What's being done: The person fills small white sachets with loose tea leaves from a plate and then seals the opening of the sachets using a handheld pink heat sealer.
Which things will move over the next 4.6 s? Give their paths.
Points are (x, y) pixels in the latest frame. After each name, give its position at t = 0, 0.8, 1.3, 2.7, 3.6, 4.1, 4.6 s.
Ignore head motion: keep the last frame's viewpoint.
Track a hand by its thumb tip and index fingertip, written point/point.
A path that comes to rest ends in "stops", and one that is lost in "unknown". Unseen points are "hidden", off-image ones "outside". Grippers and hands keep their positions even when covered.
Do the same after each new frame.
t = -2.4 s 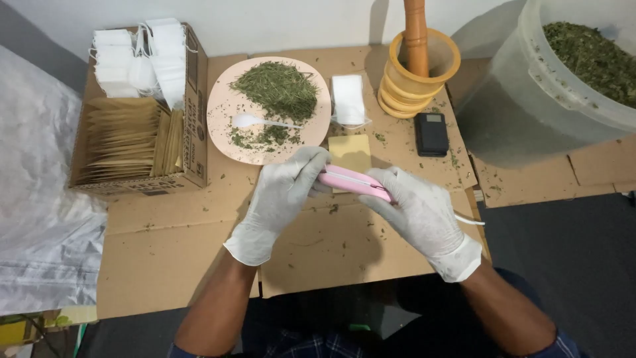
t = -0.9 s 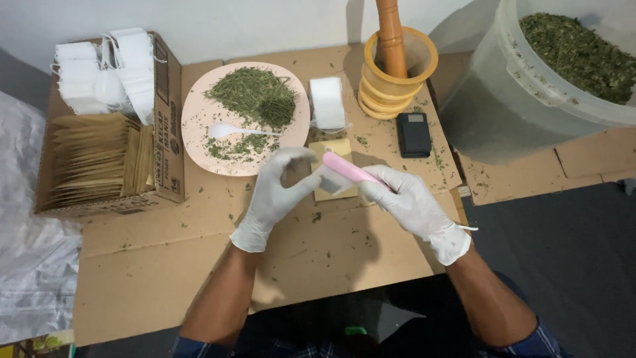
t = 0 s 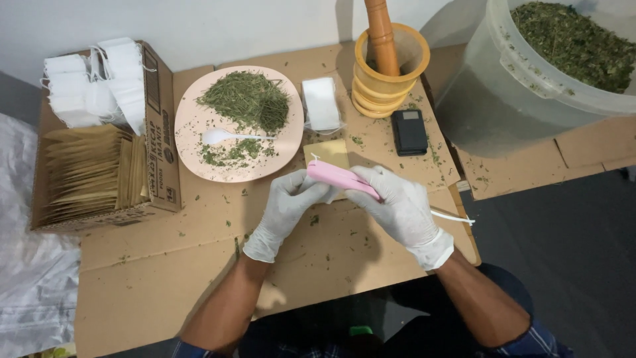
left hand: (330, 187)/(329, 189) (329, 191)/(327, 193) (334, 189)/(332, 193) (334, 190)/(330, 190) (326, 195)/(322, 168) stops

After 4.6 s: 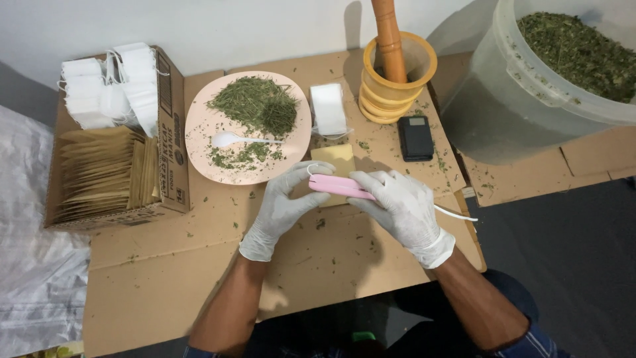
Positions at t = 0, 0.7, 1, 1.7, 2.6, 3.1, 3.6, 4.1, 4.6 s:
pink heat sealer: (354, 189) (357, 187) (360, 184) (359, 183) (359, 182) (359, 182) (358, 186) (407, 175) (402, 183)
filled white tea sachet: (333, 197) (335, 195) (336, 191) (336, 190) (337, 190) (338, 190) (337, 187) (319, 163) (313, 163)
left hand: (332, 198)/(330, 172) (335, 198)/(331, 171) (339, 194)/(338, 182) (342, 191)/(340, 188) (339, 189)/(337, 187) (336, 188)/(337, 186) (334, 185)/(335, 188) (314, 168)/(315, 166) (311, 165)/(312, 165)
right hand: (356, 197)/(352, 177) (353, 196)/(352, 176) (354, 193)/(355, 172) (355, 188)/(353, 170) (354, 190)/(353, 171) (354, 191)/(353, 172) (354, 198)/(354, 169) (399, 187)/(417, 155) (390, 190)/(403, 160)

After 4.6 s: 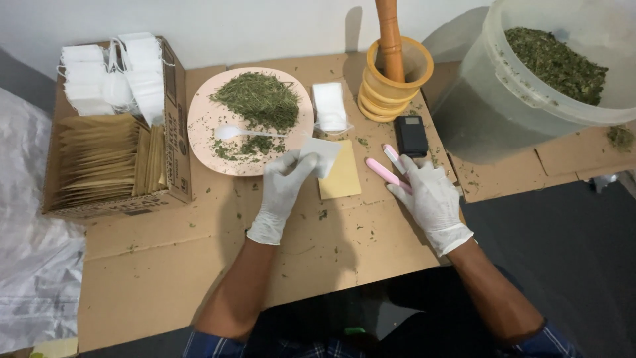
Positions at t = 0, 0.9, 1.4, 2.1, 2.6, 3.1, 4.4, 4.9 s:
filled white tea sachet: (319, 157) (308, 153) (306, 154) (307, 153) (326, 181) (336, 186) (342, 172) (374, 164)
brown kraft paper pouch: (339, 170) (339, 170) (340, 171) (340, 169) (338, 177) (330, 198) (327, 196) (339, 174)
left hand: (317, 158)/(318, 159) (307, 155)/(308, 158) (305, 154)/(307, 157) (306, 152)/(310, 156) (324, 179)/(328, 181) (333, 187)/(333, 184) (334, 184)/(335, 178) (319, 180)/(328, 181)
right hand: (388, 186)/(401, 158) (337, 198)/(337, 184) (355, 187)/(363, 187) (363, 170)/(361, 168) (360, 176)/(351, 168) (355, 171)/(355, 138) (345, 170)/(349, 171) (373, 162)/(367, 153)

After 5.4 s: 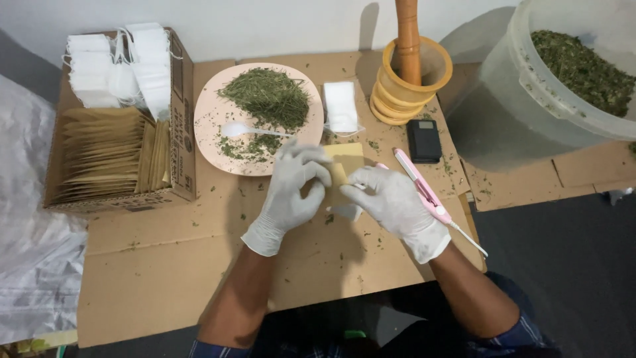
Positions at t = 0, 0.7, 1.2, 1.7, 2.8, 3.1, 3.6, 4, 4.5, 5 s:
filled white tea sachet: (349, 204) (351, 208) (358, 206) (366, 204) hidden hidden hidden (384, 178) (360, 177) (348, 167)
brown kraft paper pouch: (339, 177) (339, 178) (342, 178) (341, 187) (344, 203) (345, 204) (339, 195) (336, 194) (336, 194) (332, 186)
left hand: (325, 179)/(327, 186) (341, 177)/(327, 191) (343, 180)/(329, 191) (361, 213)/(344, 185) (355, 229)/(370, 171) (353, 233)/(368, 173) (343, 223)/(352, 167) (351, 220)/(342, 163) (357, 219)/(337, 159) (350, 208)/(327, 149)
right hand: (344, 192)/(346, 193) (338, 197)/(348, 198) (349, 193)/(357, 193) (361, 199)/(360, 195) (369, 210)/(361, 187) (360, 217)/(348, 192) (362, 211)/(352, 185) (384, 176)/(379, 158) (358, 181)/(356, 154) (342, 178)/(342, 150)

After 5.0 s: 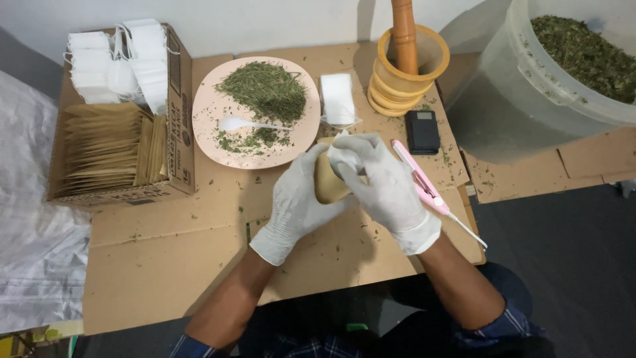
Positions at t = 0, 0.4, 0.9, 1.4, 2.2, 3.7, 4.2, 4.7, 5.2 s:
filled white tea sachet: (344, 159) (334, 160) (330, 164) hidden hidden hidden hidden hidden hidden
brown kraft paper pouch: (330, 179) (320, 175) (316, 174) (318, 174) (320, 175) (334, 173) (331, 160) (340, 192) (336, 218)
left hand: (348, 201)/(324, 141) (342, 189)/(316, 141) (337, 177)/(312, 138) (330, 179)/(316, 143) (331, 176)/(317, 149) (317, 180)/(325, 173) (316, 182)/(318, 173) (318, 187)/(329, 178) (326, 190)/(334, 188)
right hand: (338, 170)/(338, 142) (336, 169)/(328, 137) (327, 173)/(339, 174) (315, 191)/(327, 184) (308, 199)/(316, 195) (350, 187)/(347, 177) (364, 173)/(369, 167) (354, 189)/(374, 191) (345, 198)/(358, 206)

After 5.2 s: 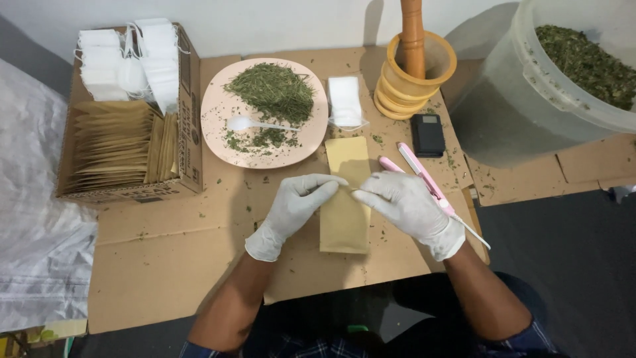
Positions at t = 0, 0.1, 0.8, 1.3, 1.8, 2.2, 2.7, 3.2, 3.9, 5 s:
pink heat sealer: (419, 180) (419, 180) (419, 180) (419, 180) (419, 180) (419, 180) (420, 179) (435, 163) (389, 178) (377, 188)
brown kraft paper pouch: (345, 216) (346, 216) (345, 222) (340, 222) (338, 214) (352, 191) (349, 183) (347, 175) (356, 186) (354, 187)
left hand: (334, 187)/(342, 186) (336, 187)/(342, 183) (334, 196)/(343, 185) (326, 196)/(335, 190) (331, 185)/(337, 179) (340, 194)/(347, 174) (338, 187)/(344, 172) (338, 180)/(340, 169) (342, 190)/(347, 180) (359, 204)/(356, 160)
right hand: (354, 196)/(366, 204) (355, 195)/(364, 199) (362, 202)/(356, 187) (364, 203)/(356, 192) (361, 199)/(353, 187) (377, 181)/(376, 160) (408, 198)/(432, 168) (427, 177)/(439, 151) (385, 197)/(388, 162) (377, 199)/(372, 177)

